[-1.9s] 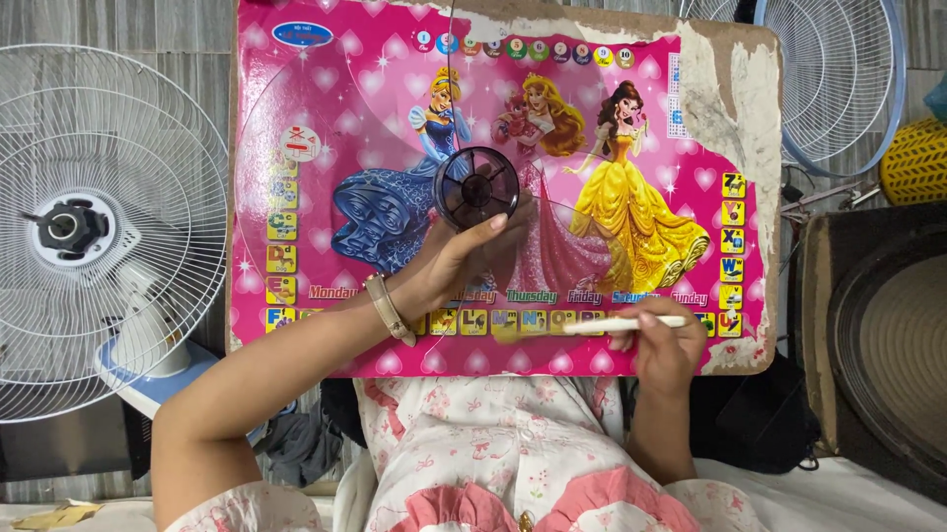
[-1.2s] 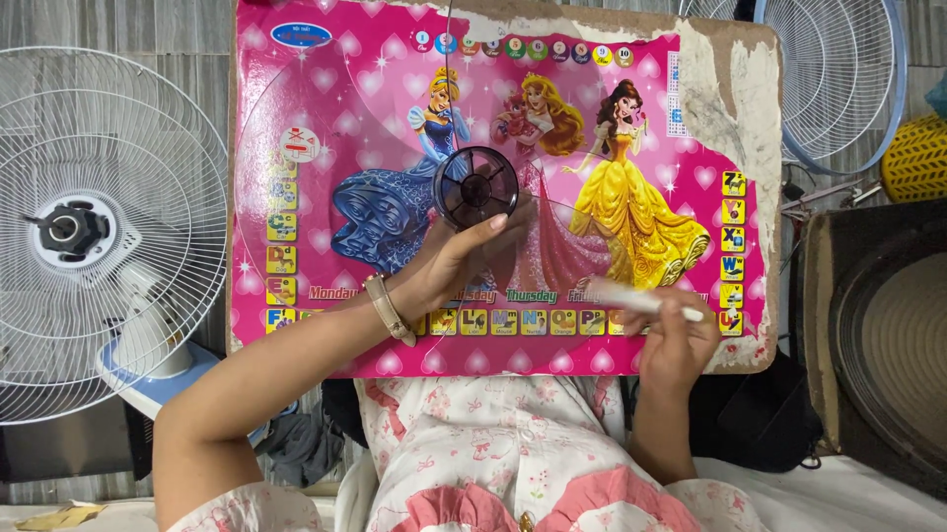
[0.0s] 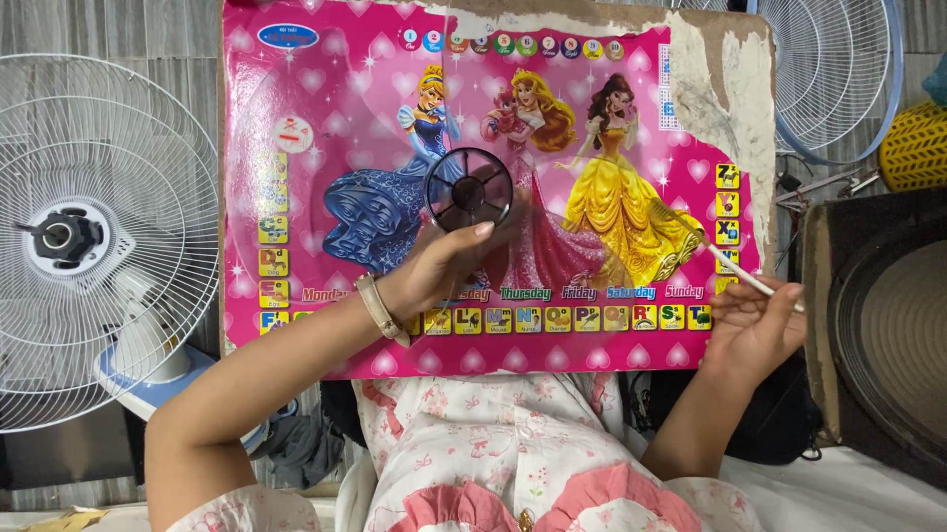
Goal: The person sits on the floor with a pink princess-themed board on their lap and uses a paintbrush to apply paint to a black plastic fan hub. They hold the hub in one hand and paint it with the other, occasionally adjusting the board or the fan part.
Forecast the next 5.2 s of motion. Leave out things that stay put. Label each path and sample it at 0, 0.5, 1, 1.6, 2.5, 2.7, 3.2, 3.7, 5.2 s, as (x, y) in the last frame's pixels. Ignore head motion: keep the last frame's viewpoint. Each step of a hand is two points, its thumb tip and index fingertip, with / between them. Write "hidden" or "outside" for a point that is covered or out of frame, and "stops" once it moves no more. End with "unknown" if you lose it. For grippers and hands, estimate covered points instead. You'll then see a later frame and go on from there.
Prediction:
clear plastic fan blade with dark hub: (469, 191) (489, 212) (491, 207) (482, 199) (419, 164) (392, 161) (415, 177) (422, 174) (414, 174)
white-handled brush: (735, 270) (629, 252) (615, 295) (586, 280) (540, 351) (614, 304) (583, 255) (542, 271) (587, 344)
left hand: (486, 231)/(519, 202) (491, 246)/(523, 207) (487, 228)/(503, 213) (474, 224)/(489, 239) (424, 183)/(456, 161) (401, 171)/(446, 145) (431, 181)/(456, 158) (440, 187)/(472, 181) (424, 185)/(460, 156)
right hand: (800, 290)/(766, 283) (742, 265)/(692, 257) (715, 265)/(663, 277) (647, 263)/(619, 265) (601, 295)/(577, 322) (711, 280)/(688, 286) (608, 292)/(617, 273) (575, 290)/(585, 279) (592, 356)/(611, 353)

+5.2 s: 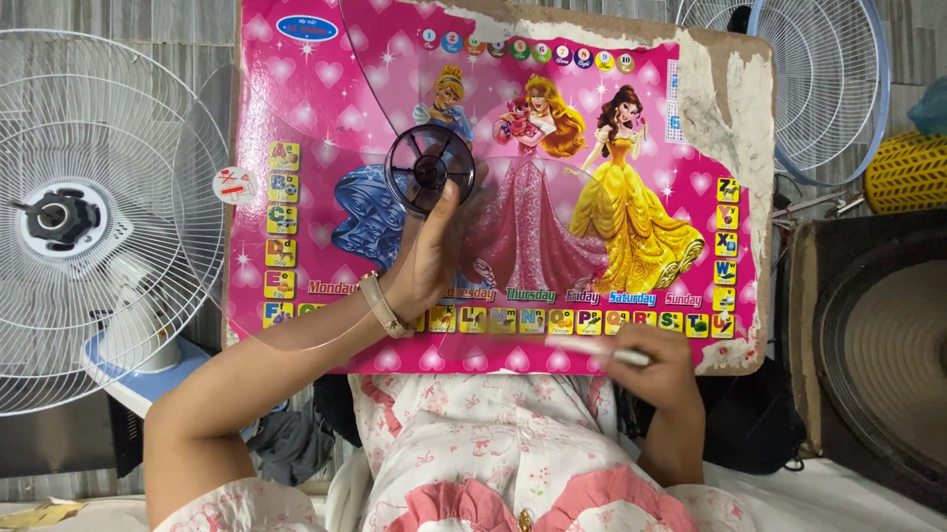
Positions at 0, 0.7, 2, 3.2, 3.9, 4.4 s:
clear plastic fan blade with dark hub: (431, 170) (431, 167) (435, 170) (501, 233) (493, 222) (483, 210)
white-handled brush: (589, 347) (544, 348) (594, 270) (625, 286) (565, 329) (549, 328)
left hand: (442, 182)/(475, 155) (444, 185)/(481, 157) (443, 182)/(486, 161) (480, 249)/(517, 223) (486, 252)/(525, 225) (486, 251)/(505, 222)
right hand: (594, 359)/(612, 357) (578, 363)/(593, 362) (613, 296)/(623, 288) (690, 280)/(667, 282) (643, 298)/(622, 300) (634, 305)/(588, 321)

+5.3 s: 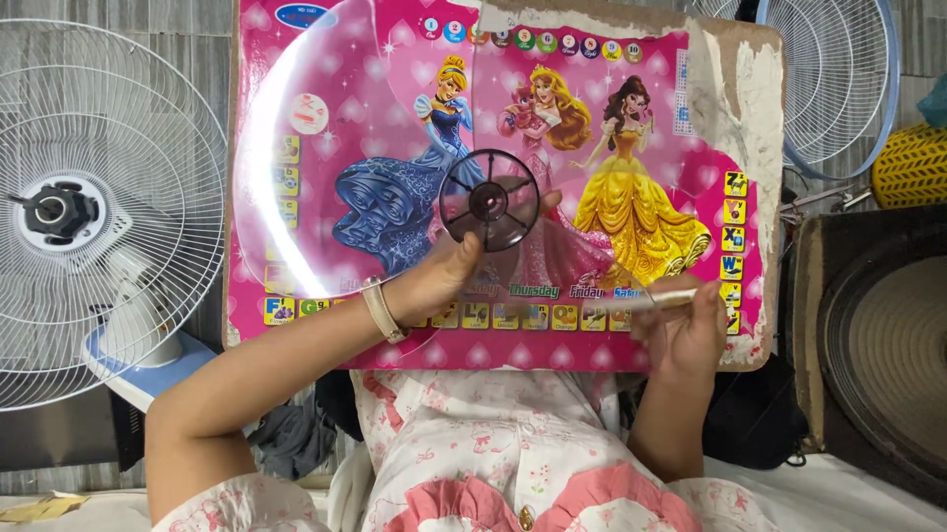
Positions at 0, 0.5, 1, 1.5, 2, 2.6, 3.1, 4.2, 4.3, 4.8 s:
clear plastic fan blade with dark hub: (490, 199) (498, 208) (496, 204) (485, 193) (431, 153) (397, 138) (397, 135) (376, 131) (375, 131) (426, 154)
white-handled brush: (639, 303) (662, 308) (688, 335) (700, 313) (696, 309) (622, 351) (760, 280) (529, 345) (521, 392) (672, 250)
left hand: (487, 236)/(531, 194) (513, 227)/(530, 204) (482, 243)/(532, 209) (472, 239)/(528, 182) (434, 184)/(492, 137) (395, 164)/(443, 107) (389, 169)/(457, 114) (383, 138)/(413, 103) (386, 141)/(404, 101) (421, 191)/(472, 118)
right hand: (720, 287)/(659, 290) (774, 293)/(720, 298) (795, 303)/(745, 329) (819, 311)/(766, 310) (739, 357)/(735, 322) (681, 384)/(667, 371) (833, 362)/(805, 327) (619, 360)/(584, 357) (609, 375)/(585, 374) (685, 323)/(691, 289)

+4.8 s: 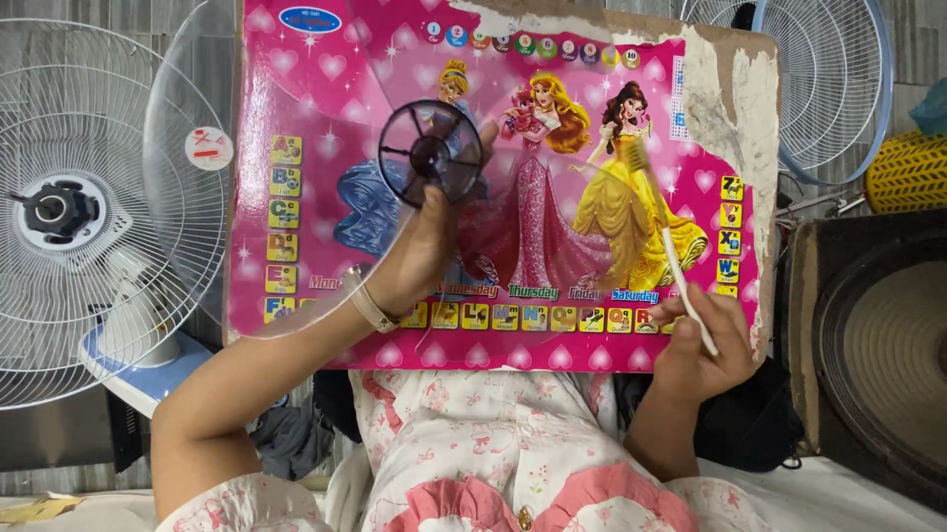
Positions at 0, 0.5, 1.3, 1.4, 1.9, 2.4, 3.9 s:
clear plastic fan blade with dark hub: (431, 154) (457, 172) (479, 183) (479, 183) (476, 181) (463, 170) (517, 223)
white-handled brush: (672, 251) (599, 273) (552, 340) (545, 361) (567, 347) (555, 345) (632, 313)
left hand: (426, 189)/(475, 119) (482, 199)/(503, 167) (486, 300)/(497, 179) (483, 292)/(491, 169) (503, 240)/(492, 168) (488, 225)/(483, 162) (468, 256)/(500, 256)
right hand: (686, 324)/(691, 290) (593, 338)/(605, 316) (582, 381)/(570, 363) (591, 401)/(576, 386) (612, 379)/(598, 368) (617, 381)/(590, 371) (611, 306)/(573, 287)

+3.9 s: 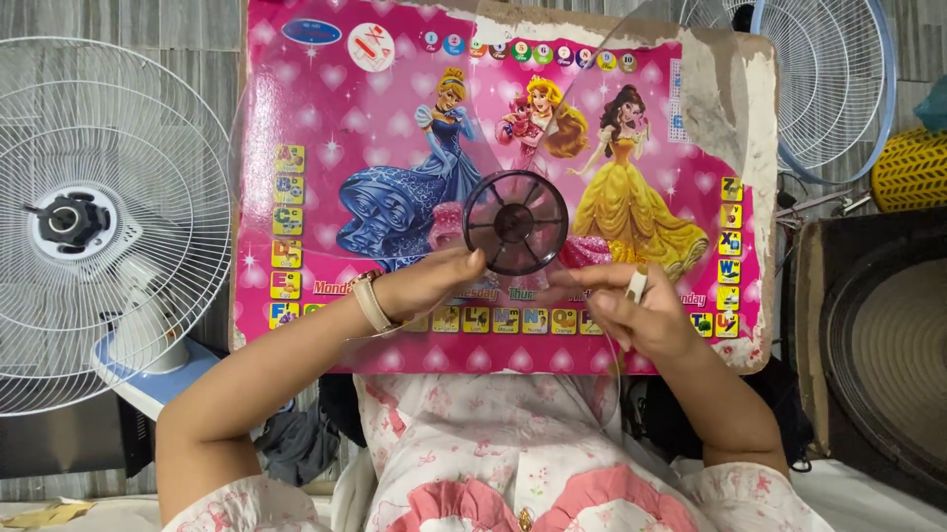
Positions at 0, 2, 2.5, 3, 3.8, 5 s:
clear plastic fan blade with dark hub: (515, 223) (750, 20) stops
white-handled brush: (627, 307) hidden hidden (863, 83) (598, 151) (596, 158)
black plastic fan lock nut: (71, 222) (71, 222) (71, 222) (71, 222) (44, 226) (63, 230)
right hand: (606, 301)/(569, 283) (854, 103)/(845, 106) (802, 121)/(795, 124) outside (676, 76)/(621, 95) (674, 85)/(616, 106)

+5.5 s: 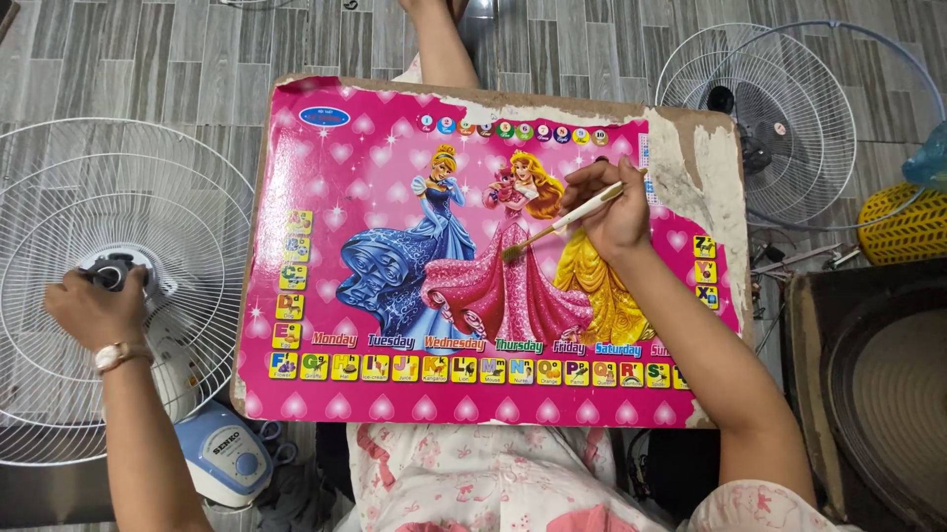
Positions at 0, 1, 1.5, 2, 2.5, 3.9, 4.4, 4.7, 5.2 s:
left hand: (142, 266)/(89, 279) (134, 279)/(60, 247) (102, 265)/(55, 265) unknown

